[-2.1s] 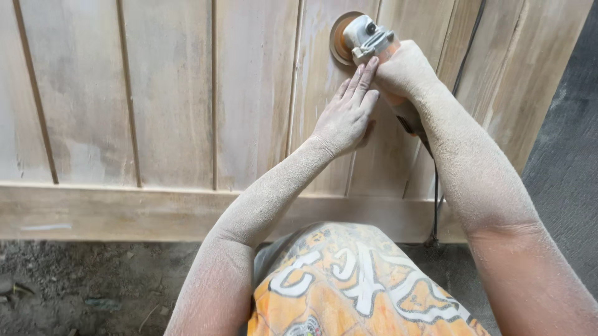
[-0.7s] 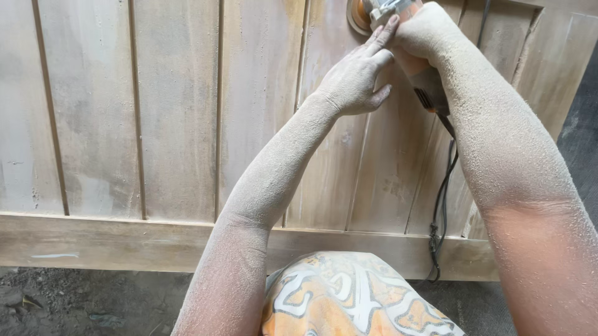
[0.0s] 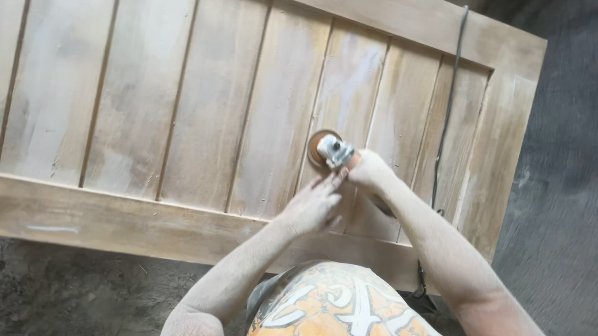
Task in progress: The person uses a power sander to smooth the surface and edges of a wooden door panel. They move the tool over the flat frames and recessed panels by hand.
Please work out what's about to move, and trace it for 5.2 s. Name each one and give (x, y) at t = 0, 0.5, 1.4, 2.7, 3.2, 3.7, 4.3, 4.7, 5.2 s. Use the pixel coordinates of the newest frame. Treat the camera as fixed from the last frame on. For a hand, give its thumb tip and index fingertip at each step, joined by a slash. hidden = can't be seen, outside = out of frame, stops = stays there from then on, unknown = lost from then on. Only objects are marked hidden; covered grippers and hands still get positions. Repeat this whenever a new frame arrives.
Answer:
orange and gray corded power sander: (351, 168) (355, 101) (392, 45) (384, 65) (390, 32) (374, 26) (387, 54) (347, 126) (364, 55)
left hand: (337, 216)/(332, 201) (337, 141)/(323, 143) (371, 58)/(360, 60) (368, 98)/(359, 92) (376, 63)/(366, 53) (363, 64)/(352, 57) (367, 89)/(359, 80) (332, 178)/(325, 166) (354, 97)/(345, 100)
right hand: (337, 169)/(342, 161) (341, 101)/(347, 103) (378, 19)/(382, 25) (370, 65)/(377, 65) (371, 29)/(379, 23) (357, 35)/(365, 26) (365, 50)/(366, 49) (340, 132)/(341, 123) (343, 55)/(356, 61)

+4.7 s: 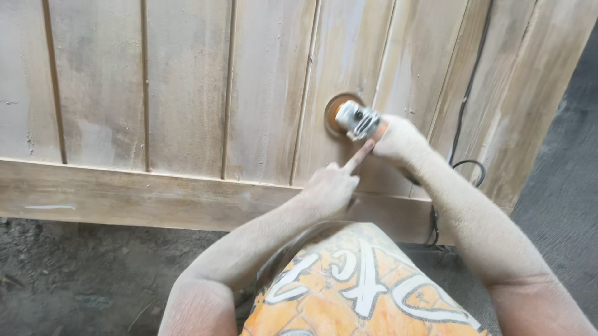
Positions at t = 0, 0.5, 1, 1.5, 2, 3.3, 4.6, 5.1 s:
orange and gray corded power sander: (376, 133) (406, 38) outside outside (401, 124) (431, 28) (432, 75) (465, 63)
left hand: (352, 201)/(345, 185) (386, 100)/(375, 102) (404, 40)/(388, 37) (413, 31)/(398, 29) (375, 188)/(361, 178) (259, 45)/(231, 16) (262, 54)/(233, 26) (264, 57)/(236, 29)
right hand: (366, 137)/(368, 124) (376, 38)/(395, 40) outside outside (391, 124)/(388, 116) (404, 45)/(424, 30) (407, 83)/(421, 71) (438, 72)/(457, 61)

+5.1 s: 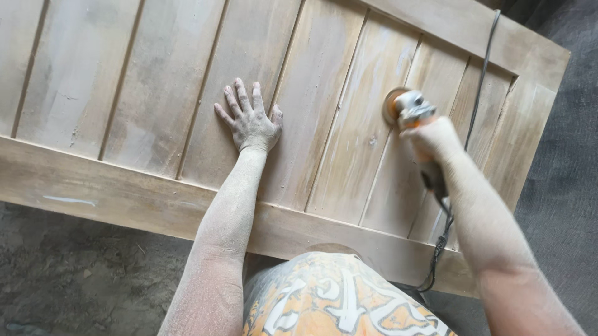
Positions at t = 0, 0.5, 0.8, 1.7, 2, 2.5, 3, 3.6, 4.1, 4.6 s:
orange and gray corded power sander: (420, 133) (427, 84) (381, 102) (391, 76) (365, 154) (385, 110) (407, 63) (359, 171) (398, 75) (390, 137)
right hand: (402, 137)/(414, 132) (407, 77)/(418, 72) (366, 107)/(372, 99) (379, 84)/(384, 75) (354, 163)/(357, 153) (374, 122)/(384, 113) (389, 72)/(402, 61) (341, 171)/(343, 160) (381, 71)/(398, 57) (373, 137)/(377, 134)

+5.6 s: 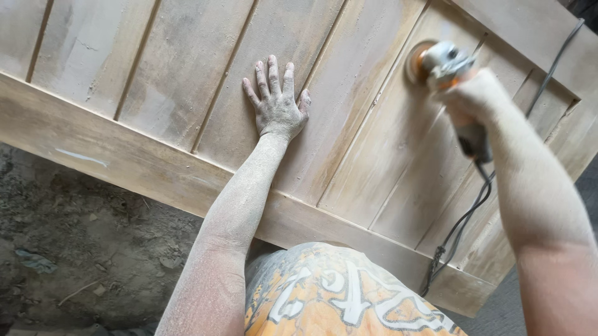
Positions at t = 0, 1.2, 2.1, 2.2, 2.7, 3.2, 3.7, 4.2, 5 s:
orange and gray corded power sander: (456, 93) (465, 63) (463, 118) (438, 138) (474, 92) (460, 145) (446, 187) (493, 110) (429, 183)
right hand: (436, 96)/(445, 84) (443, 73)/(452, 57) (445, 127)/(454, 117) (427, 148)/(432, 134) (455, 97)/(474, 88) (443, 150)/(455, 144) (425, 192)/(430, 179) (474, 101)/(486, 96) (407, 176)/(413, 168)

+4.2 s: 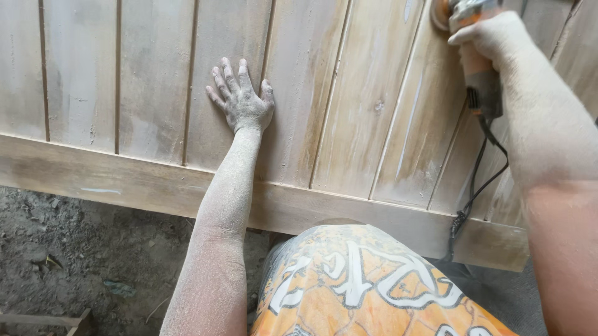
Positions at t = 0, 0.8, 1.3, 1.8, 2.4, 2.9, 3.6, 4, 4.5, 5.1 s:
orange and gray corded power sander: (476, 49) (415, 145) (450, 30) (389, 166) (327, 123) (309, 144) (335, 153) (334, 120) (345, 119) (320, 150)
left hand: (263, 84)/(241, 62) (271, 89)/(249, 66) (272, 88)/(249, 66) (277, 106)/(266, 83) (132, 119)/(111, 113) (135, 108)/(118, 103) (174, 119)/(150, 111) (177, 122)/(152, 113) (174, 124)/(149, 115) (166, 122)/(143, 114)
right hand: (450, 45)/(466, 36) (390, 143)/(397, 133) (421, 29)/(436, 13) (374, 172)/(381, 160) (305, 125)/(316, 122) (300, 159)/(310, 144) (317, 152)/(325, 139) (323, 121)/(330, 118) (333, 118)/(343, 112) (313, 161)/(319, 146)

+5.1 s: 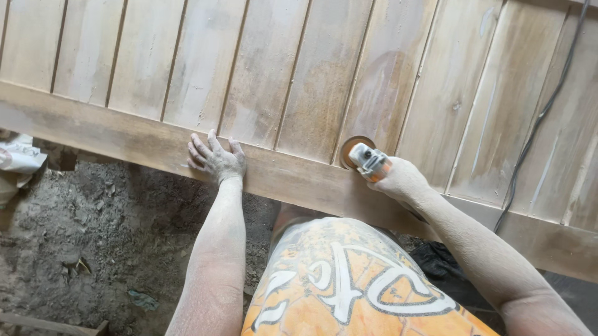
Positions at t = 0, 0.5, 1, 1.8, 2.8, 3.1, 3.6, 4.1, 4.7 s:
orange and gray corded power sander: (378, 174) (405, 178) (387, 164) (390, 144) (453, 47) (445, 84) (412, 154) (442, 85) (416, 142)
left hand: (231, 139)/(212, 131) (237, 137)/(215, 129) (236, 133)/(217, 125) (237, 134)/(216, 127) (238, 136)/(218, 128) (239, 137)/(219, 129) (238, 132)/(218, 124) (241, 131)/(221, 123) (243, 133)/(224, 126)
right hand: (371, 184)/(377, 169) (392, 187)/(399, 175) (377, 178)/(384, 164) (380, 153)/(390, 149) (435, 48)/(452, 39) (426, 92)/(441, 82) (400, 165)/(407, 152) (425, 93)/(443, 88) (402, 146)/(411, 140)

